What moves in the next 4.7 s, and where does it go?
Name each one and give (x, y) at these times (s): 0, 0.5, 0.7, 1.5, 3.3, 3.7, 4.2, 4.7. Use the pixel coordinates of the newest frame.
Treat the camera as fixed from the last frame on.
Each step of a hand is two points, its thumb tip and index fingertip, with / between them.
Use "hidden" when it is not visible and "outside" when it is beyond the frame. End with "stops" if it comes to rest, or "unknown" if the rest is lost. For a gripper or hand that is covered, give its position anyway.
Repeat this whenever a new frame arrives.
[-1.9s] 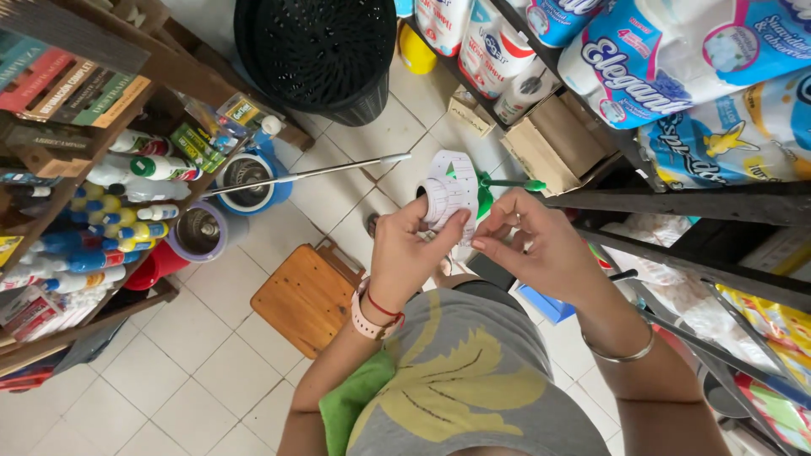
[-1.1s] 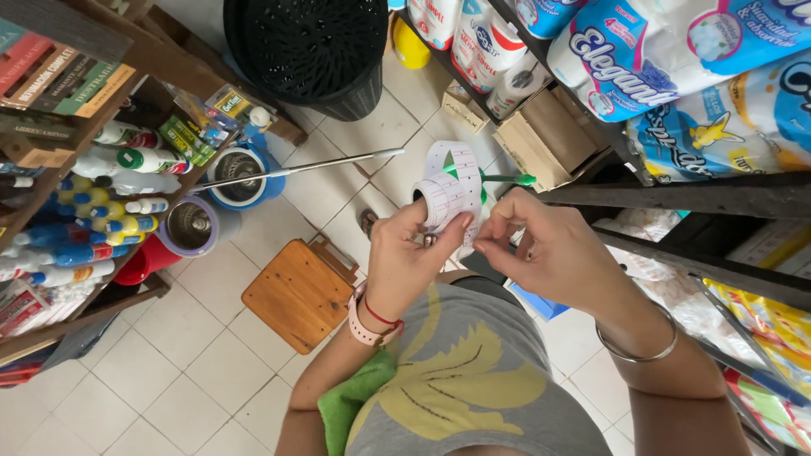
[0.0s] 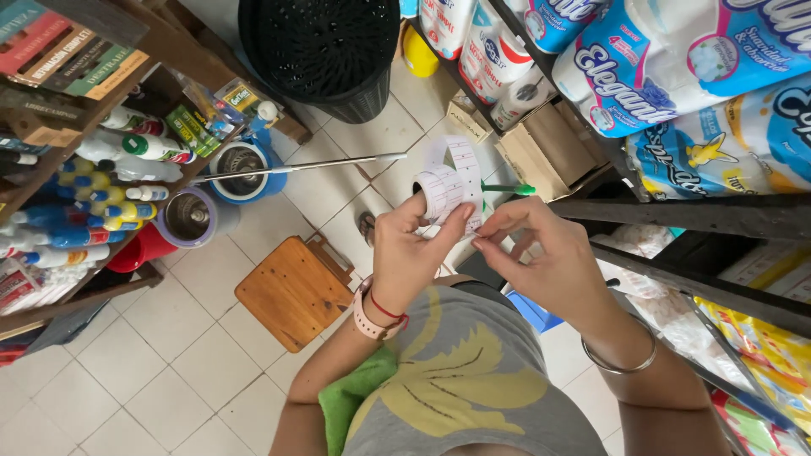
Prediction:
roll of white price labels: (444, 189) (446, 193) (445, 191) (359, 193) (310, 124) hidden hidden hidden
green long-handled dustpan: (483, 199) (483, 199) (483, 199) (456, 197) (371, 306) (347, 322) (337, 324) (338, 325)
left hand: (471, 202)/(458, 214) (473, 214)/(456, 219) (469, 211)/(458, 208) (388, 206)/(384, 197) (286, 137)/(315, 145) (327, 147)/(344, 181) (351, 159)/(343, 198) (350, 158)/(373, 196)
right hand: (480, 241)/(488, 228) (484, 231)/(482, 231) (483, 231)/(484, 238) (507, 192)/(528, 159) (473, 255)/(466, 251) (429, 263)/(428, 262) (413, 293)/(411, 290) (411, 293)/(402, 248)

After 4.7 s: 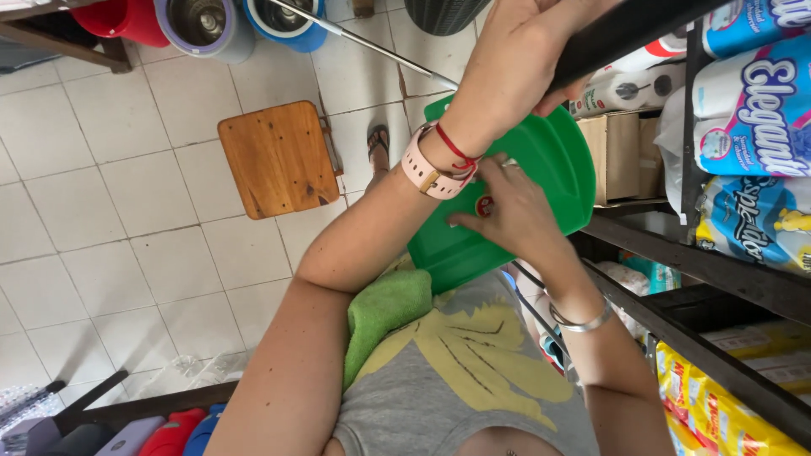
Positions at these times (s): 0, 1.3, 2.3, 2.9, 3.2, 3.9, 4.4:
left hand: outside/(570, 72) (631, 30)/(596, 81) (639, 32)/(596, 94) (646, 37)/(600, 98) (644, 37)/(597, 97) (649, 43)/(601, 101) (648, 34)/(600, 87)
right hand: (451, 217)/(469, 169) (462, 219)/(478, 212) (470, 215)/(494, 204) (469, 228)/(482, 224) (464, 219)/(493, 224) stops

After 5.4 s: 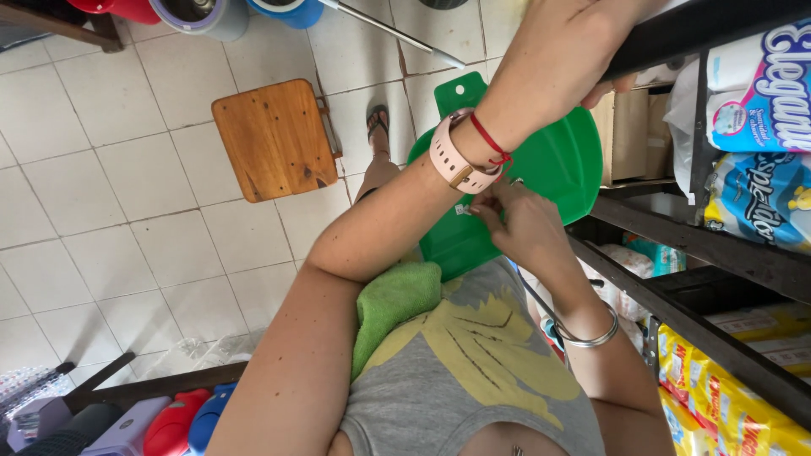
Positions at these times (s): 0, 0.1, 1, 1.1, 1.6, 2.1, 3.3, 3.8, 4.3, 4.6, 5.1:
roll of white price labels: hidden hidden hidden hidden hidden hidden hidden outside outside (398, 16) (489, 20)
green long-handled dustpan: (513, 172) (513, 170) (512, 167) (512, 167) (513, 167) (514, 169) (499, 176) (530, 123) (479, 143) (474, 155) (483, 158)
left hand: (653, 3)/(609, 58) (653, 4)/(609, 58) outside/(640, 35) (639, 0)/(642, 30) outside/(621, 45) outside/(628, 49) outside/(624, 45) outside/(637, 10) outside (413, 10)/(412, 27) (496, 41)/(489, 46)
right hand: (473, 212)/(479, 204) (475, 210)/(481, 202) (478, 202)/(481, 205) (478, 201)/(480, 205) (474, 201)/(479, 204) (472, 203)/(480, 206) (505, 202)/(524, 176) outside (554, 128)/(556, 127) (545, 151)/(548, 154) (550, 172)/(564, 180)

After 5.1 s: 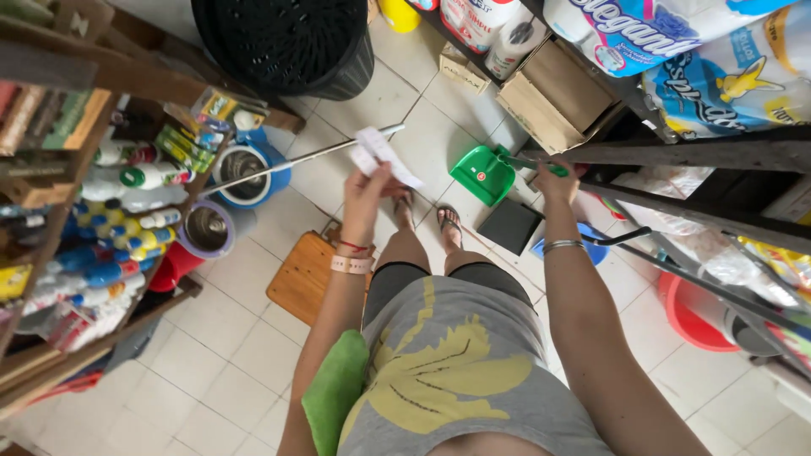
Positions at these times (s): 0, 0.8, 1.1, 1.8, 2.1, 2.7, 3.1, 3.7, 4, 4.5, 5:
roll of white price labels: (373, 155) (573, 187) (622, 265) (661, 300) (649, 278) (630, 327) (628, 333) (623, 335) (606, 334) (543, 334) (504, 349)
left hand: (388, 164)/(389, 165) (577, 220)/(568, 212) (624, 306)/(599, 284) (664, 325)/(657, 306) (663, 302)/(653, 286) (653, 336)/(635, 328) (648, 342)/(632, 333) (641, 348)/(628, 329) (624, 346)/(613, 329) (561, 339)/(552, 338) (521, 368)/(502, 365)
right hand: (537, 162)/(556, 156) (564, 237)/(575, 228) (592, 303)/(608, 300) (732, 388)/(738, 391) (770, 361)/(776, 364) (765, 308)/(780, 317) (741, 293)/(757, 297) (741, 298)/(746, 303) (736, 300)/(753, 311) (631, 314)/(640, 305) (520, 340)/(507, 323)

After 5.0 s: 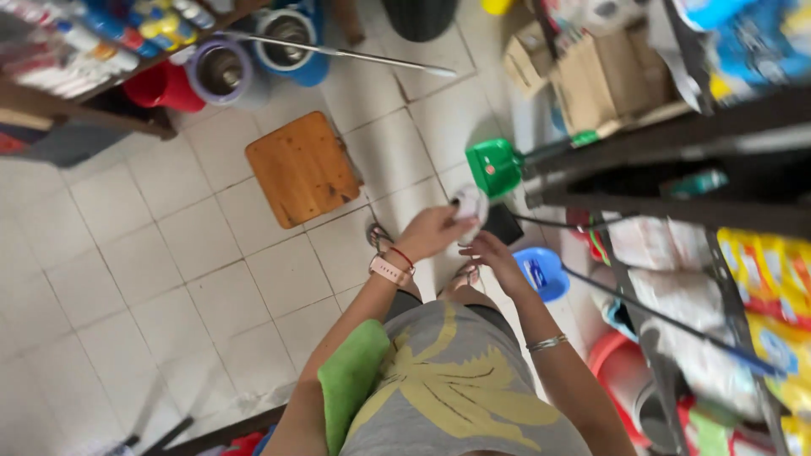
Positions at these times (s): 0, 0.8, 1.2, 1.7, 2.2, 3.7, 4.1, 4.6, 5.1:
roll of white price labels: (468, 206) (273, 159) (179, 121) (98, 202) outside outside outside outside outside
left hand: (476, 225)/(455, 231) (277, 167)/(275, 166) (167, 119)/(151, 97) (101, 204)/(96, 202) outside outside outside outside outside
right hand: (474, 242)/(467, 231) (312, 82)/(316, 77) (257, 122)/(247, 85) (128, 209)/(129, 211) outside outside outside outside outside

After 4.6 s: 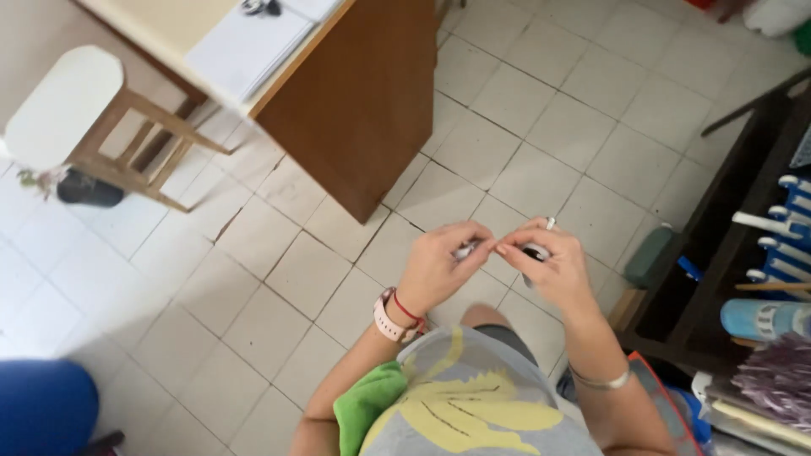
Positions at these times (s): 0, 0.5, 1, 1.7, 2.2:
roll of white price labels: (533, 257) (560, 99) outside outside outside
scrap of white label backing paper: (465, 250) outside outside outside hidden
left hand: (493, 241)/(495, 242) outside outside outside outside
right hand: (498, 248)/(503, 245) (557, 76)/(556, 85) outside outside outside

